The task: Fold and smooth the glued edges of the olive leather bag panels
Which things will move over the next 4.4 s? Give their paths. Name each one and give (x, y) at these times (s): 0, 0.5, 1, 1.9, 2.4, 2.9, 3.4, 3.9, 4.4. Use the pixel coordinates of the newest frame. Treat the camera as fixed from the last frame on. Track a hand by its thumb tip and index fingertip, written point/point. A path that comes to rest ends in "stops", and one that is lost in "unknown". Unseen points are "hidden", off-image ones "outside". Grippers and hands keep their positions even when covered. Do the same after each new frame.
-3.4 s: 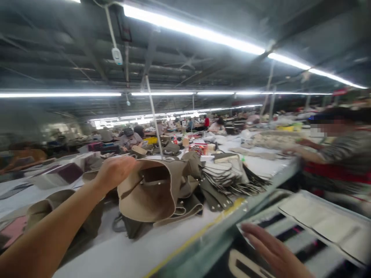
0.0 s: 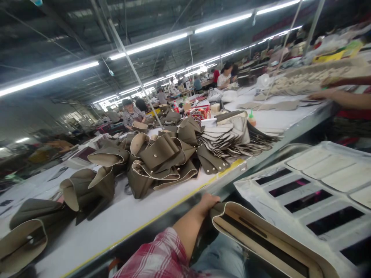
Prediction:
olive leather bag shell with metal clasp: (158, 173) (158, 173) (159, 176) (145, 176) (126, 182) (156, 181) (140, 213) (140, 183) (115, 198)
olive leather bag shell with beige lining: (139, 182) (139, 182) (139, 182) (139, 182) (139, 182) (143, 185) (117, 203) (74, 240) (74, 236)

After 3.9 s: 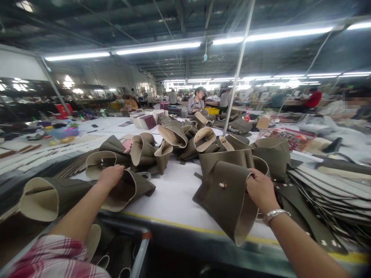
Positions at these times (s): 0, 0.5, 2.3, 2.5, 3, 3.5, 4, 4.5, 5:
olive leather bag shell with metal clasp: (228, 199) (200, 200) (171, 185) stops
olive leather bag shell with metal stud: (249, 208) (249, 208) (241, 199) (239, 197) (230, 197) (235, 201) (235, 199) (235, 200) (234, 218)
left hand: (119, 171)/(125, 168) (143, 192)/(137, 172) (241, 208)/(234, 204) (236, 202)/(231, 198) (236, 181)/(228, 180) unknown
right hand: (247, 176)/(240, 173) (217, 163)/(212, 159) (244, 202)/(240, 204) (236, 204)/(233, 205) (239, 212)/(240, 215) (256, 212)/(264, 209) (268, 222)/(265, 222) (260, 217)/(259, 210) (263, 214)/(259, 211)

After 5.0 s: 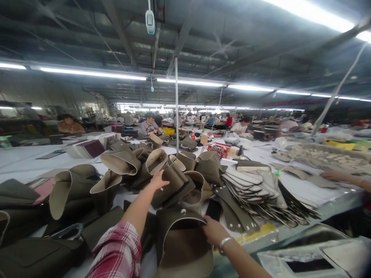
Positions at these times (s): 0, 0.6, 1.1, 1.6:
folded olive leather bag shell with clasp: (172, 185) (161, 193) (170, 183) (167, 190)
left hand: (168, 182)/(164, 172) (175, 201)/(172, 201) (169, 165)/(167, 167) (174, 196)/(175, 196)
right hand: (204, 223)/(201, 222) (197, 244)/(194, 218) (198, 204)/(198, 208) (183, 218)/(186, 204)

